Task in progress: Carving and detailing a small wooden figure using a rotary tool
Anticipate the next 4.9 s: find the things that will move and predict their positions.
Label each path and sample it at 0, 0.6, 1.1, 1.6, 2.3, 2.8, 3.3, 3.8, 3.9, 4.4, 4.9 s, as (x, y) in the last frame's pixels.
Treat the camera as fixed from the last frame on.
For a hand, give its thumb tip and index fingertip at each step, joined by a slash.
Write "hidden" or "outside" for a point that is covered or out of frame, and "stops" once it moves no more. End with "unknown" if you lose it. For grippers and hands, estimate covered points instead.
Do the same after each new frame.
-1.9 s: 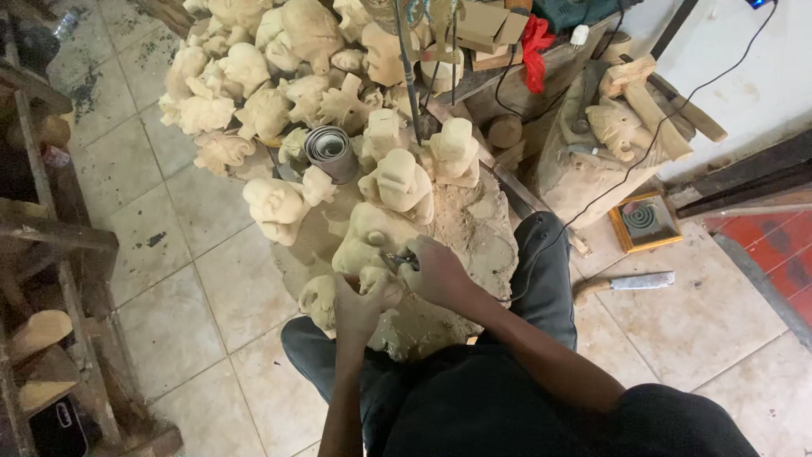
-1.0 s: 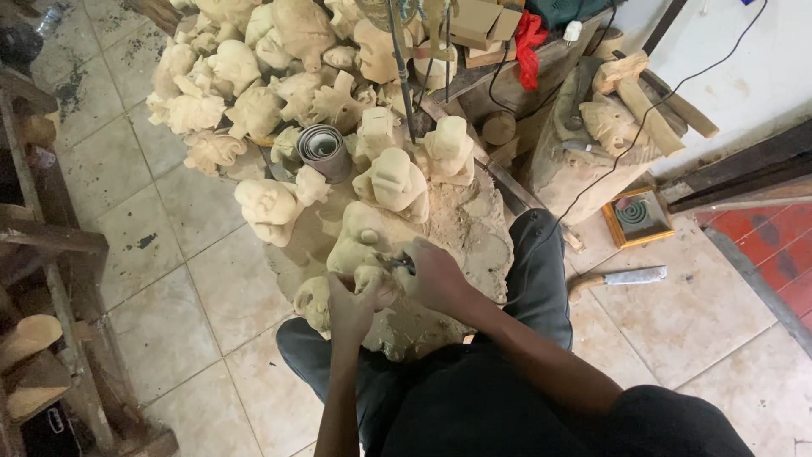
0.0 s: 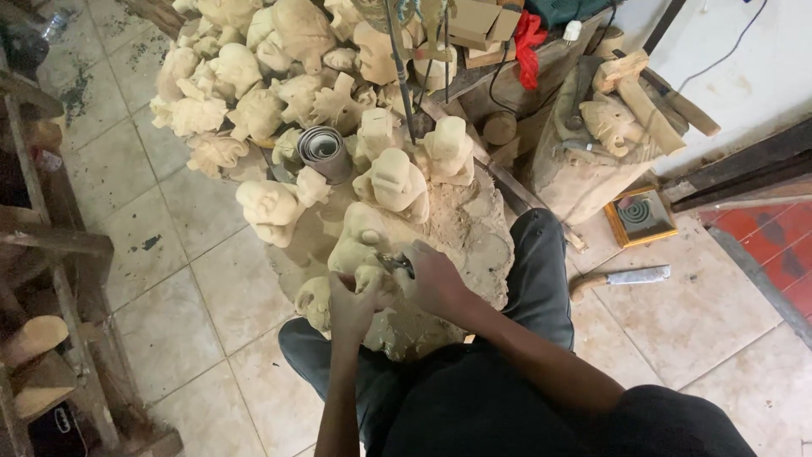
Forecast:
right hand: (401, 270)/(402, 261) (397, 268)/(400, 258) (396, 266)/(398, 259) (398, 267)/(401, 264) (397, 271)/(399, 264) (400, 273)/(401, 266) (406, 275)/(407, 267) (388, 270)/(388, 262) stops

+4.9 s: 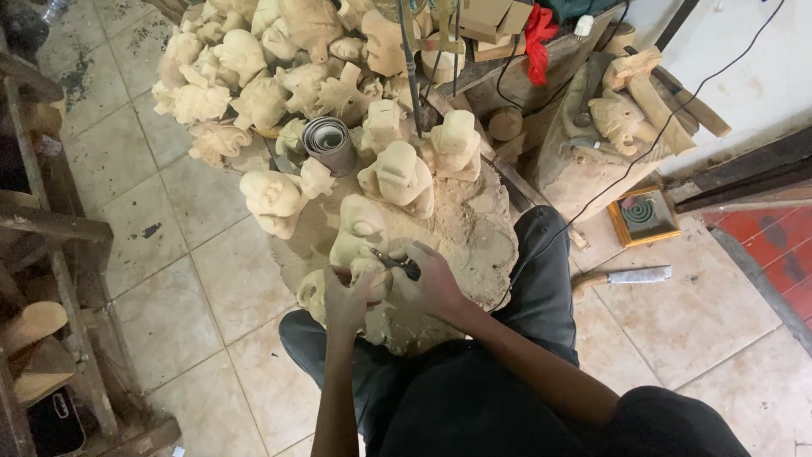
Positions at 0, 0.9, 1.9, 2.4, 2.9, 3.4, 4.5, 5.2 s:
left hand: (370, 267)/(352, 274) (370, 267)/(352, 273) (383, 269)/(359, 266) (385, 263)/(366, 260) (393, 269)/(371, 268) stops
right hand: (392, 267)/(392, 259) (397, 270)/(396, 260) (407, 262)/(405, 252) (405, 254)/(402, 238) (400, 264)/(396, 249) (403, 261)/(402, 248) (405, 260)/(408, 264) (408, 265)/(411, 263)

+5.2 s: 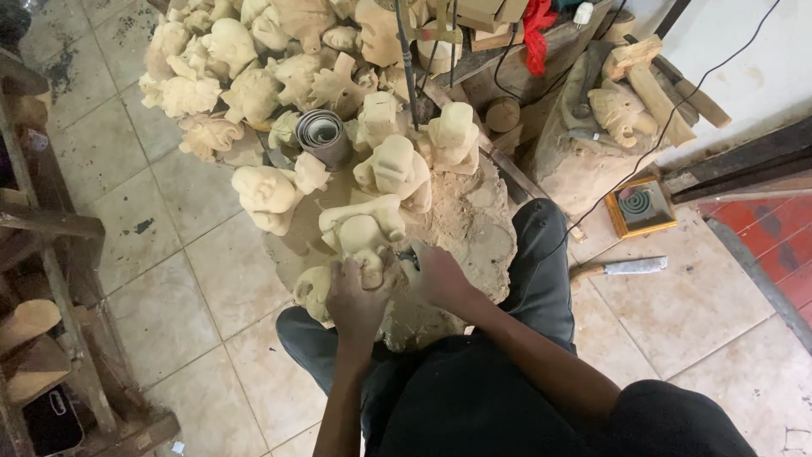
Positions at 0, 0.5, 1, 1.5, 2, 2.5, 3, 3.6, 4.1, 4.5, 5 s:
left hand: (391, 270)/(362, 268) (382, 271)/(361, 268) (383, 274)/(359, 268) (394, 263)/(360, 272) (390, 268)/(361, 270) (392, 268)/(361, 270) (387, 270)/(359, 269) (387, 271)/(369, 273) (371, 269)/(348, 268) stops
right hand: (405, 262)/(408, 261) (395, 253)/(390, 243) (394, 255)/(387, 241) (395, 259)/(386, 245) (394, 261)/(387, 243) (391, 259)/(386, 242) (394, 254)/(387, 242) (390, 262)/(406, 278) (393, 258)/(386, 242) (387, 249)/(381, 233) (387, 249)/(382, 232)

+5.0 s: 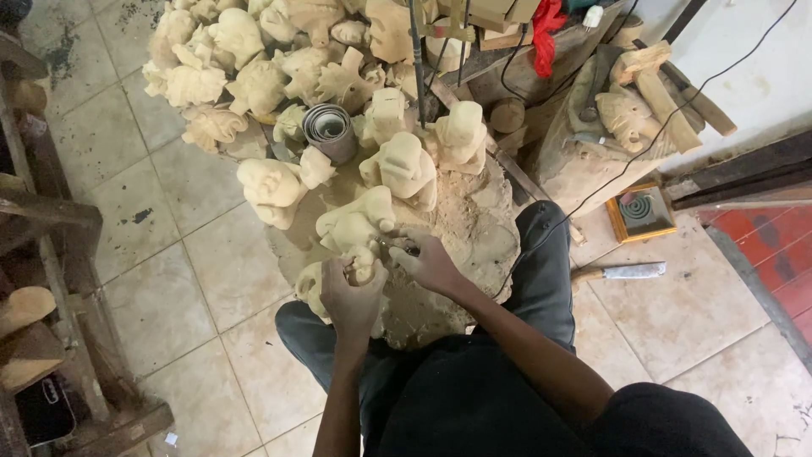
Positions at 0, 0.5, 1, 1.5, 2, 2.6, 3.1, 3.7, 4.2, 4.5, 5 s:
pale carved wooden figure: (355, 232) (356, 232) (357, 233) (354, 233) (355, 232) (373, 247) (366, 235) (352, 247) (359, 237) stops
black corded rotary tool: (424, 255) (423, 256) (422, 255) (420, 253) (424, 252) (441, 257) (438, 240) (417, 242) stops
left hand: (372, 263)/(351, 262) (375, 264)/(352, 265) (375, 264)/(355, 263) (374, 264)/(353, 262) (371, 262)/(349, 259) (380, 246)/(369, 211) (374, 233)/(371, 192) (358, 218)/(363, 202) (362, 211)/(364, 197) stops
right hand: (393, 246)/(388, 228) (391, 247)/(390, 233) (388, 252)/(387, 237) (392, 249)/(394, 236) (394, 249)/(397, 238) (411, 260)/(415, 256) (399, 247)/(415, 248) (378, 253)/(381, 234) (378, 248)/(382, 235) stops

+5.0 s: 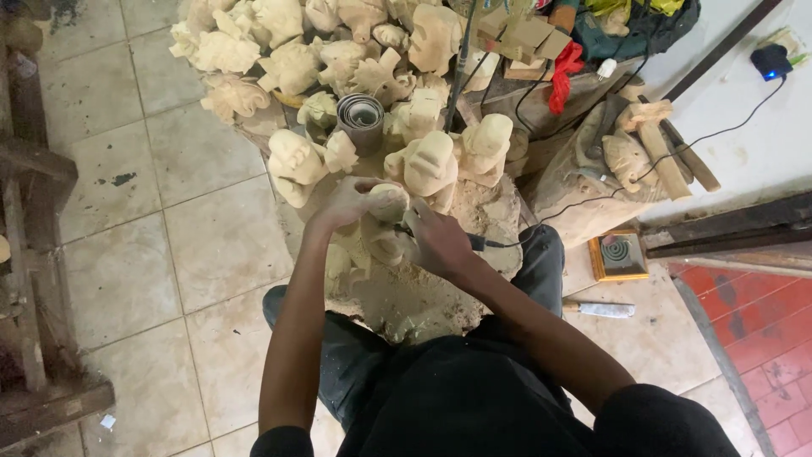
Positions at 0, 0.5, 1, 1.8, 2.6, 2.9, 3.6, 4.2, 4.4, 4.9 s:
pale carved wooden figure: (384, 223) (387, 223) (386, 221) (384, 222) (382, 216) (382, 217) (378, 207) stops
black corded rotary tool: (441, 235) (442, 235) (448, 237) (443, 235) (452, 229) (443, 218) (438, 199) (436, 198) stops
left hand: (397, 197)/(396, 188) (399, 197)/(396, 189) (388, 244)/(379, 185) (388, 249)/(382, 188) (378, 233)/(370, 183) (375, 235)/(366, 185) (369, 218)/(367, 165) (374, 225)/(370, 174) (368, 226)/(362, 178) (366, 227)/(365, 174)
right hand: (404, 235)/(408, 228) (405, 236)/(410, 224) (414, 239)/(414, 225) (405, 238)/(409, 227) (414, 228)/(421, 221) (403, 221)/(411, 212) (402, 208)/(409, 199) (392, 209)/(400, 202) (398, 212)/(405, 203) (398, 211)/(407, 202)

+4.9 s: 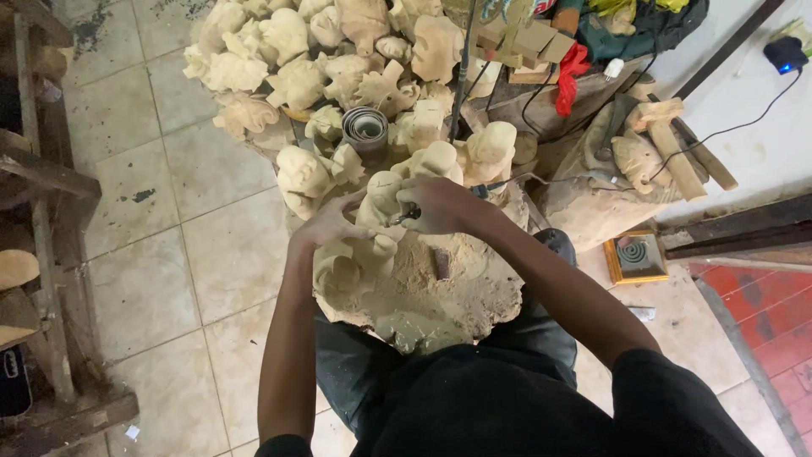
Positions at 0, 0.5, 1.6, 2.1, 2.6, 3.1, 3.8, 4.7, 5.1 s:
black corded rotary tool: (440, 203) (442, 205) (443, 206) (443, 205) (449, 204) (449, 208) (456, 230) stops
left hand: (373, 239)/(371, 186) (379, 236)/(374, 183) (380, 238)/(376, 187) (382, 236)/(376, 187) (385, 241)/(384, 185) (388, 243)/(385, 187) (397, 252)/(375, 202) stops
right hand: (403, 224)/(412, 215) (401, 220)/(410, 214) (407, 223)/(415, 217) (404, 220)/(417, 217) (413, 220)/(424, 218) (413, 224)/(429, 224) (419, 232)/(424, 222) (413, 229)/(417, 222) (411, 227)/(418, 220)

